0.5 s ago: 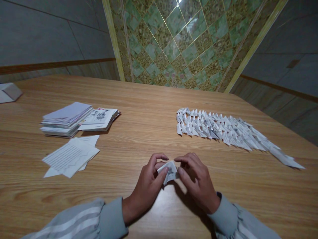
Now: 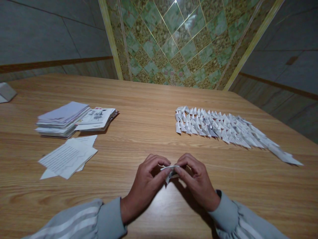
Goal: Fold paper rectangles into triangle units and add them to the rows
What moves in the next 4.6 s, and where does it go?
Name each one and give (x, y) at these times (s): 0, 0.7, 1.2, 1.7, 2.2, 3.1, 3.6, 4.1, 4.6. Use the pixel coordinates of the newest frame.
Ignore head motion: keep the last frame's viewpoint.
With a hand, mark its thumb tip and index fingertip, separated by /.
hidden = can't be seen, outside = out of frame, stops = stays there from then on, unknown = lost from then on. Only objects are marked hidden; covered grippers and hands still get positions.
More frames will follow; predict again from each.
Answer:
folded printed paper: (171, 173) (172, 174) (170, 174) (173, 178) (174, 180) (174, 171) (172, 174) (172, 176) (174, 179)
left hand: (171, 169)/(170, 170) (169, 167)/(167, 174) (170, 167)/(168, 170) (171, 169)/(170, 171) (171, 170)/(171, 175) (171, 174)/(168, 170) (170, 171)/(170, 176) (174, 170)/(172, 171) (174, 173)/(174, 177)

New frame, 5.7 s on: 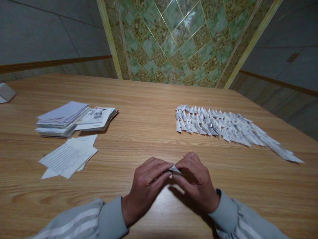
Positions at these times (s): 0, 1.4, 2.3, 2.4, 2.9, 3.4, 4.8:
folded printed paper: (174, 171) (168, 175) (171, 170) (173, 167) (170, 166) (176, 166) (172, 167)
left hand: (172, 173)/(177, 168) (168, 161)/(166, 168) (169, 161)/(168, 167) (170, 162)/(169, 165) (166, 159)/(165, 165) (173, 174)/(175, 171) (167, 168)/(167, 167)
right hand: (174, 172)/(174, 173) (175, 169)/(181, 178) (177, 163)/(179, 176) (178, 161)/(179, 173) (175, 165)/(176, 175) (178, 159)/(177, 160) (175, 167)/(177, 169)

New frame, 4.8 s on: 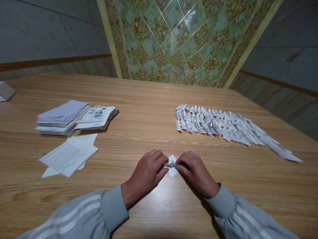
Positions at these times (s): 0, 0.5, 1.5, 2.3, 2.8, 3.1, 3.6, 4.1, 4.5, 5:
folded printed paper: (172, 166) (172, 167) (173, 165) (172, 166) (173, 169) (174, 168) (176, 165) (177, 165) (176, 163) (179, 162)
left hand: (167, 167)/(167, 166) (165, 163)/(163, 165) (165, 161)/(162, 162) (166, 161)/(166, 158) (170, 165)/(168, 165) (171, 165)/(171, 167) (172, 164)/(169, 173) (175, 165)/(170, 173) (175, 165)/(171, 171) (177, 168)/(173, 173)
right hand: (175, 166)/(177, 168) (176, 163)/(177, 165) (183, 159)/(179, 160) (179, 170)/(173, 170) (175, 166)/(175, 162) (175, 162)/(174, 166) (181, 157)/(180, 165) (185, 153)/(186, 162) (182, 162)/(179, 159) (180, 161)/(178, 165)

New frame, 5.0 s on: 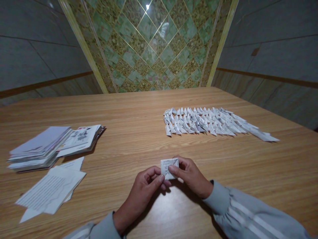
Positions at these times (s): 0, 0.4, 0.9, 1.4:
folded printed paper: (169, 168) (163, 167) (165, 167) (165, 169)
left hand: (168, 175)/(166, 180) (168, 174)/(167, 172) (161, 173)/(162, 168) (161, 177)/(159, 178)
right hand: (169, 167)/(169, 171) (165, 172)/(168, 171) (170, 166)/(172, 171) (168, 174)/(170, 174)

